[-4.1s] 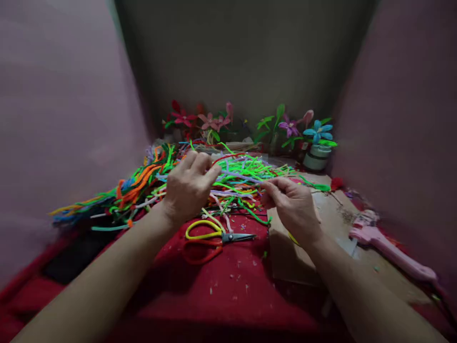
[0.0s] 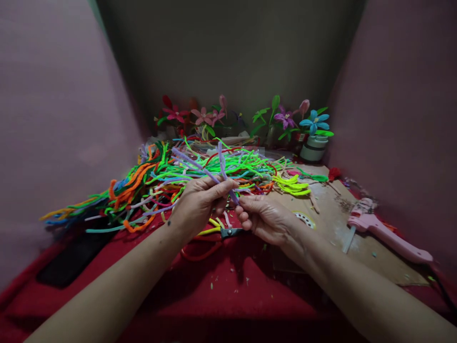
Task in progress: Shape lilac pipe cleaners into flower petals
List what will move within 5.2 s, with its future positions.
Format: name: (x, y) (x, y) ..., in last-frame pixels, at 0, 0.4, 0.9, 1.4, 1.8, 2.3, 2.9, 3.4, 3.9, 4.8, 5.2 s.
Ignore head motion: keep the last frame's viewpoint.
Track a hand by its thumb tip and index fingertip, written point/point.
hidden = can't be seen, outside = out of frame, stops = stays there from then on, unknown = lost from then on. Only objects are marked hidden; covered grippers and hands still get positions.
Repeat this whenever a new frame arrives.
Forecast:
lilac pipe cleaner: (226, 185) (225, 184) (226, 186) (226, 189) (226, 188) (228, 188) (233, 192) (237, 193) (238, 194) (231, 207) (234, 206)
left hand: (234, 182)/(236, 190) (235, 183)/(236, 189) (235, 187)/(235, 188) (241, 199)/(240, 203) (241, 195)/(237, 203) (238, 189)/(231, 197) (239, 192)/(233, 197) (242, 193)/(238, 196) (237, 195)/(239, 192) (237, 206)/(232, 210) (237, 205)/(241, 200)
right hand: (236, 202)/(237, 205) (233, 200)/(237, 210) (238, 205)/(241, 207) (238, 211)/(238, 217) (234, 204)/(238, 210) (233, 204)/(239, 214) (234, 204)/(238, 211) (238, 201)/(237, 208) (238, 200)/(243, 207) (242, 207)/(240, 215) (239, 204)/(240, 214)

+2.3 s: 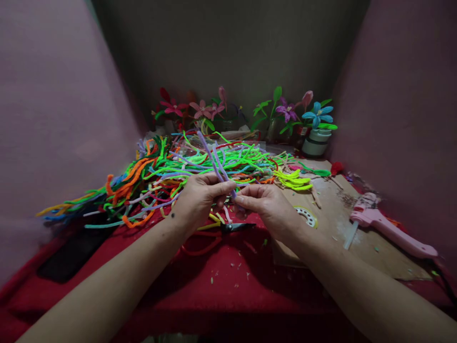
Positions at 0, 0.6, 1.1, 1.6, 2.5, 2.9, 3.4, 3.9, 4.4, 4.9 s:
lilac pipe cleaner: (228, 183) (233, 187) (237, 188) (238, 189) (231, 202) (235, 201) (241, 188) (239, 190) (241, 194) (241, 215)
left hand: (239, 183)/(231, 191) (239, 186)/(234, 192) (242, 188)/(239, 191) (237, 190)/(240, 187) (238, 201)/(232, 205) (238, 200)/(241, 195) (240, 191)/(234, 199) (236, 191)/(234, 192) (233, 195)/(230, 202) (234, 202)/(228, 209)
right hand: (233, 199)/(239, 209) (234, 199)/(238, 206) (238, 196)/(237, 203) (238, 195)/(244, 202) (242, 202)/(241, 210) (239, 199)/(240, 209) (238, 204)/(237, 214) (238, 197)/(239, 206) (239, 200)/(235, 204) (237, 208)/(235, 215)

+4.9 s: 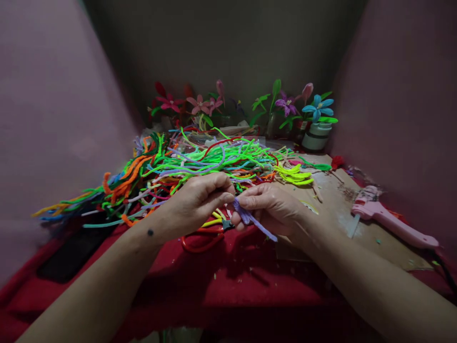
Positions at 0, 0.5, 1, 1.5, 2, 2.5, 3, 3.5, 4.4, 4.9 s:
lilac pipe cleaner: (242, 210) (237, 208) (242, 205) (246, 209) (245, 209) (245, 207) (254, 189) (251, 187) (240, 186) (238, 186)
left hand: (235, 197)/(229, 205) (239, 193)/(233, 197) (238, 189)/(233, 193) (240, 191)/(237, 195) (239, 189)/(233, 198) (237, 186)/(235, 192) (247, 209)/(247, 205) (246, 203)/(250, 206) (238, 201)/(237, 205) (236, 202)/(237, 211)
right hand: (239, 203)/(236, 210) (234, 195)/(235, 204) (235, 196)/(235, 201) (235, 199)/(236, 203) (235, 205)/(238, 209) (237, 200)/(239, 204) (248, 184)/(250, 183) (247, 188)/(247, 188) (245, 194)/(237, 197) (245, 196)/(235, 192)

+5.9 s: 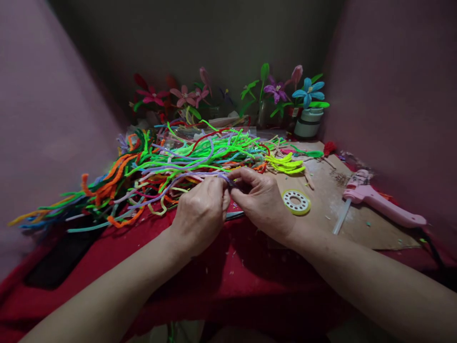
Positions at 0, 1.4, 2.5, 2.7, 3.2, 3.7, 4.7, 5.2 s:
lilac pipe cleaner: (224, 179) (231, 180) (235, 177) (238, 177) (236, 179) (235, 181) (231, 177) (224, 171)
left hand: (227, 191)/(224, 194) (235, 192)/(229, 186) (222, 191)/(232, 176) (219, 197)/(236, 178) (229, 206)/(233, 201) (233, 189)/(229, 197) (230, 183)/(227, 191) (223, 179)/(220, 183)
right hand: (234, 190)/(223, 186) (231, 190)/(230, 186) (232, 180)/(231, 182) (235, 178)/(235, 178) (235, 180)/(235, 181) (232, 182)/(234, 184) (229, 175)/(232, 183) (231, 175)/(235, 176)

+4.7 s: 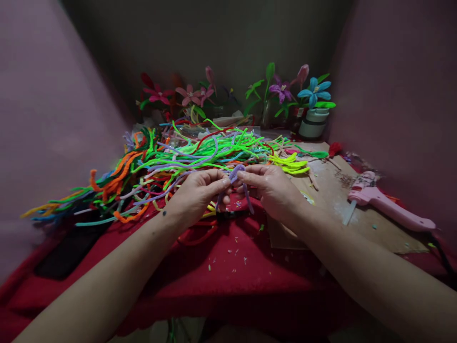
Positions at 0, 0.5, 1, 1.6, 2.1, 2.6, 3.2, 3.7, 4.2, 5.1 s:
lilac pipe cleaner: (236, 175) (229, 169) (229, 171) (232, 171) (233, 177) (239, 181) (238, 182) (235, 185) (234, 184) (230, 188)
left hand: (234, 181)/(231, 190) (228, 177)/(224, 182) (231, 184)/(227, 183) (234, 183)/(236, 179) (235, 183)/(241, 179) (231, 199)/(235, 201) (221, 198)/(226, 205) (224, 190)/(230, 192) (234, 196)/(228, 201) (230, 203)/(225, 206)
right hand: (234, 174)/(236, 181) (235, 174)/(239, 175) (235, 178)/(233, 178) (232, 180)/(233, 186) (244, 159)/(238, 169) (239, 168)/(245, 177) (242, 172)/(246, 174) (239, 173)/(244, 176) (237, 173)/(242, 181) (235, 173)/(235, 176)

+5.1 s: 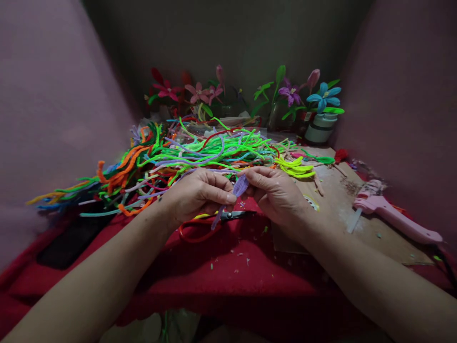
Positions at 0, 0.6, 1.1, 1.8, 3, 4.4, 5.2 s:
lilac pipe cleaner: (239, 188) (238, 176) (244, 176) (252, 175) (240, 174) (234, 185) (233, 191)
left hand: (237, 203)/(232, 205) (236, 186)/(235, 195) (238, 185)/(240, 193) (242, 185)/(247, 188) (243, 179)/(239, 180) (237, 177)/(241, 172) (232, 182)/(229, 187)
right hand: (245, 173)/(244, 176) (238, 182)/(239, 188) (245, 186)/(240, 188) (247, 183)/(247, 183) (237, 180)/(237, 182) (234, 194)/(238, 198) (229, 192)/(236, 204)

